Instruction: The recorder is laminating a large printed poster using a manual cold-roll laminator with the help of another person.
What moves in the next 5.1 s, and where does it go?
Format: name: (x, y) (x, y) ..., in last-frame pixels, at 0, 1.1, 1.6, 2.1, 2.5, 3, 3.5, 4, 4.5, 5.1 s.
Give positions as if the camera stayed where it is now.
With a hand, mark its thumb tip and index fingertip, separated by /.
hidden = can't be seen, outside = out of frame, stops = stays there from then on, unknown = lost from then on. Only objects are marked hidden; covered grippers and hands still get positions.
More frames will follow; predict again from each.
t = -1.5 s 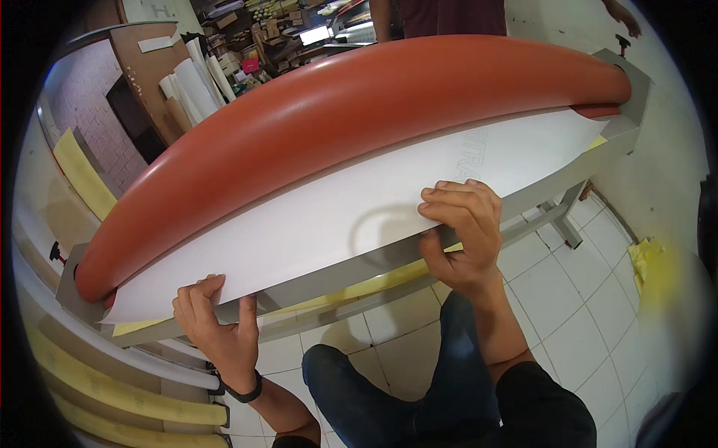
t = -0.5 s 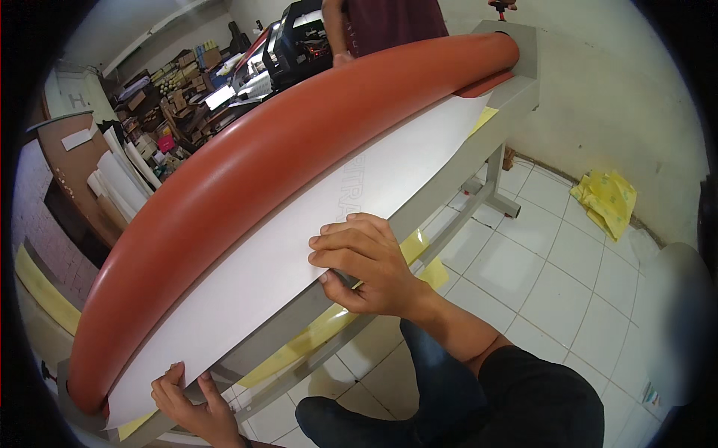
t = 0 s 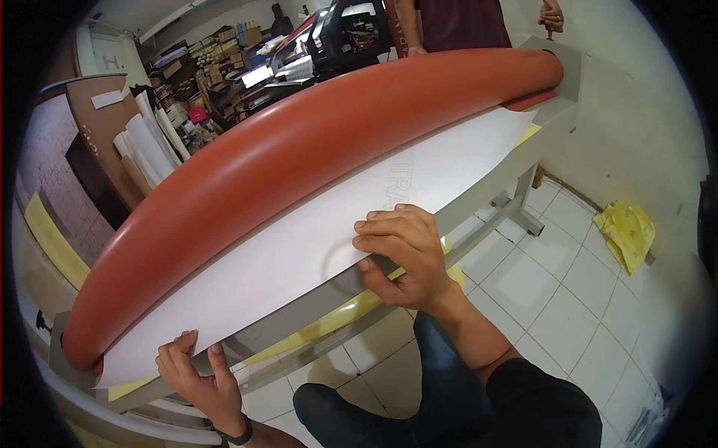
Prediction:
white printed poster: (312, 241) (210, 212) (204, 214) (189, 217) (190, 212) hidden hidden hidden (159, 181) (159, 181)
yellow-backed laminating film sheet: (334, 319) (334, 319) (334, 319) (334, 319) (268, 280) (201, 205) (215, 194) (209, 194) (211, 203) (241, 225)
left hand: (212, 341)/(192, 339) (134, 253)/(122, 249) (129, 227)/(125, 227) (135, 203)/(142, 214) (136, 205)/(142, 211) (134, 214)/(137, 204) (128, 210)/(111, 203) (172, 234)/(143, 213) (162, 230)/(137, 214) (183, 277)/(179, 274)
right hand: (366, 259)/(363, 246) (305, 123)/(306, 109) (299, 99)/(304, 81) (289, 118)/(282, 83) (314, 301)/(296, 292) (224, 149)/(229, 134) (223, 144)/(230, 130) (219, 150)/(223, 137) (223, 153)/(227, 137) (260, 183)/(238, 165)

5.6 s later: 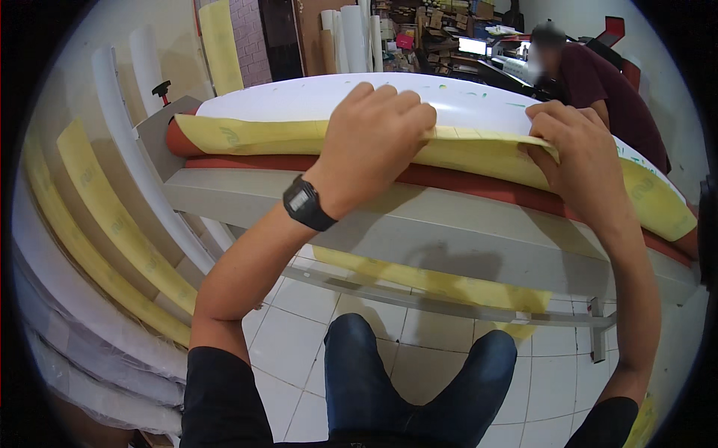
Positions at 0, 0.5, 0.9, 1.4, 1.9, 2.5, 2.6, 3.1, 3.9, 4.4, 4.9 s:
white printed poster: (449, 101) (449, 101) (449, 101) (434, 113) (513, 89) (481, 96) (476, 98) (443, 107) (434, 116) (438, 107) (412, 104)
yellow-backed laminating film sheet: (449, 148) (449, 131) (453, 169) (447, 189) (433, 125) (436, 120) (437, 118) (439, 163) (441, 193) (444, 189) (439, 185)
left hand: (423, 135)/(418, 126) (431, 122)/(418, 100) (438, 174)/(407, 163) (433, 181)/(419, 156) (447, 92)/(417, 80) (450, 84)/(411, 87) (449, 84)/(410, 85) (434, 151)/(409, 148) (446, 181)/(406, 188) (445, 173)/(421, 176) (416, 213)/(428, 187)
right hand: (540, 145)/(544, 135) (537, 134)/(546, 122) (537, 154)/(548, 131) (512, 114)/(517, 85) (537, 81)/(527, 75) (508, 127)/(490, 63) (510, 121)/(489, 57) (494, 149)/(495, 128) (499, 140)/(520, 89) (521, 105)/(518, 75) (484, 233)/(462, 201)

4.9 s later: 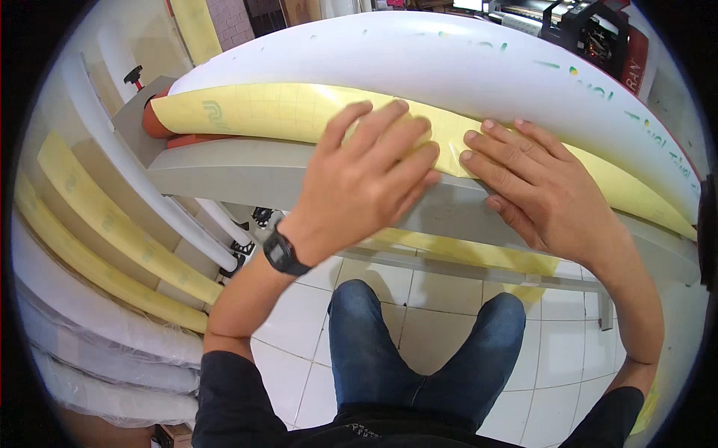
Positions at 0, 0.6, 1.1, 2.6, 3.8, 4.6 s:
yellow-backed laminating film sheet: (443, 140) (423, 138) (415, 135) (320, 136) (337, 140) (301, 139)
left hand: (421, 173)/(434, 142) (425, 200)/(431, 156) (424, 203)/(430, 159) (345, 188)/(318, 149) (342, 190)/(311, 153) (266, 171)/(250, 141)
right hand: (502, 197)/(476, 158) (503, 200)/(471, 165) (495, 214)/(465, 176) (382, 200)/(351, 152) (471, 193)/(452, 168) (358, 189)/(327, 154)

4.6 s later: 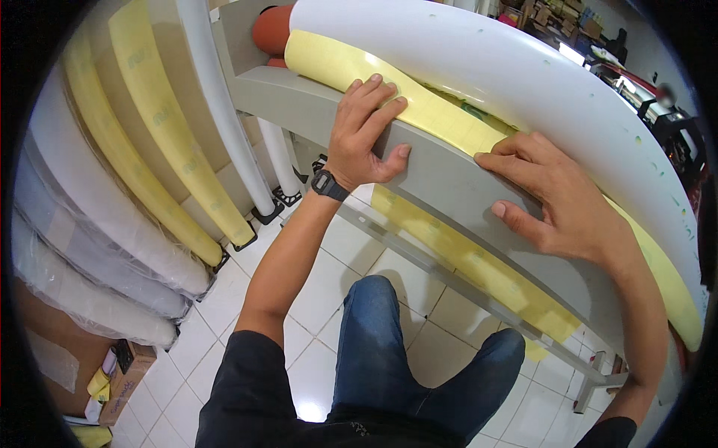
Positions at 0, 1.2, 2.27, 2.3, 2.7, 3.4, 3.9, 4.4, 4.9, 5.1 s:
yellow-backed laminating film sheet: (471, 132) (379, 89) (583, 183) (583, 184) (523, 152) (508, 163) (550, 191) (583, 208) (604, 232) (608, 235)
left hand: (408, 141)/(402, 102) (343, 107)/(340, 75) (294, 93)/(299, 79) (293, 94)/(296, 78) (284, 95)/(279, 64) (282, 92)/(290, 76) (298, 91)/(301, 72) (537, 240)/(567, 227) (561, 254)/(583, 242) (562, 257)/(583, 242)
right hand: (514, 211)/(495, 162) (404, 147)/(387, 110) (330, 114)/(320, 84) (327, 111)/(316, 83) (304, 104)/(290, 80) (408, 146)/(411, 139) (581, 281)/(599, 250) (605, 293)/(631, 261) stops

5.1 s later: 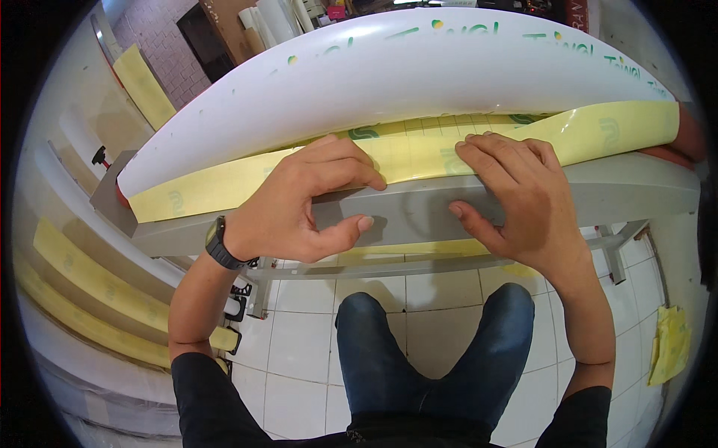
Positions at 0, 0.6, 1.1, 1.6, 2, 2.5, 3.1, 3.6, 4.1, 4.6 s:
yellow-backed laminating film sheet: (404, 153) (451, 148) (494, 142) (521, 140) (536, 139) (525, 144) (546, 144) (541, 141) (527, 141) (534, 140)
left hand: (354, 223)/(375, 189) (407, 229)/(442, 182) (454, 226)/(487, 176) (488, 233)/(519, 177) (497, 234)/(526, 164) (466, 239)/(499, 174) (495, 244)/(545, 171) (497, 238)/(537, 165) (499, 225)/(513, 174) (501, 233)/(543, 172)
right hand: (468, 205)/(474, 152) (561, 191)/(575, 138) (554, 199)/(573, 149) (610, 190)/(625, 151) (610, 186)/(620, 155) (610, 187)/(620, 156) (642, 180)/(649, 151) (647, 170)/(648, 155) (654, 171)/(651, 163) (654, 173)/(651, 159)

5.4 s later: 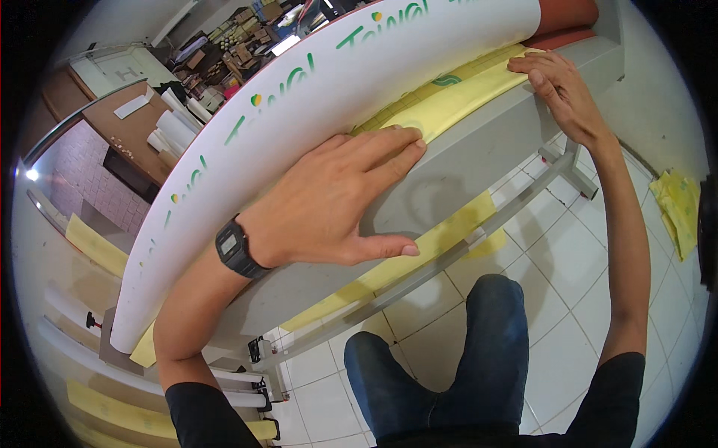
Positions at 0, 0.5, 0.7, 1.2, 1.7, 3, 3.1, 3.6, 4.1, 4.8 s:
yellow-backed laminating film sheet: (387, 120) (420, 96) (442, 83) (473, 68) (498, 58) (401, 100) (393, 103) (306, 205) (276, 230) (229, 260)
left hand: (407, 246)/(423, 145) (449, 212)/(458, 118) (467, 200)/(473, 109) (496, 175)/(496, 94) (529, 149)/(516, 81) (576, 93)/(540, 64) (564, 103)/(535, 70) (430, 227)/(415, 137) (293, 331)/(255, 267) (287, 310)/(242, 265)
right hand: (531, 77)/(520, 66) (539, 71)/(521, 65) (552, 62)/(526, 61) (568, 56)/(544, 60) (577, 54)/(554, 60) (575, 60)/(553, 62) (573, 58)/(552, 62) (581, 55)/(559, 60) (584, 54)/(562, 54) (285, 290)/(255, 260)

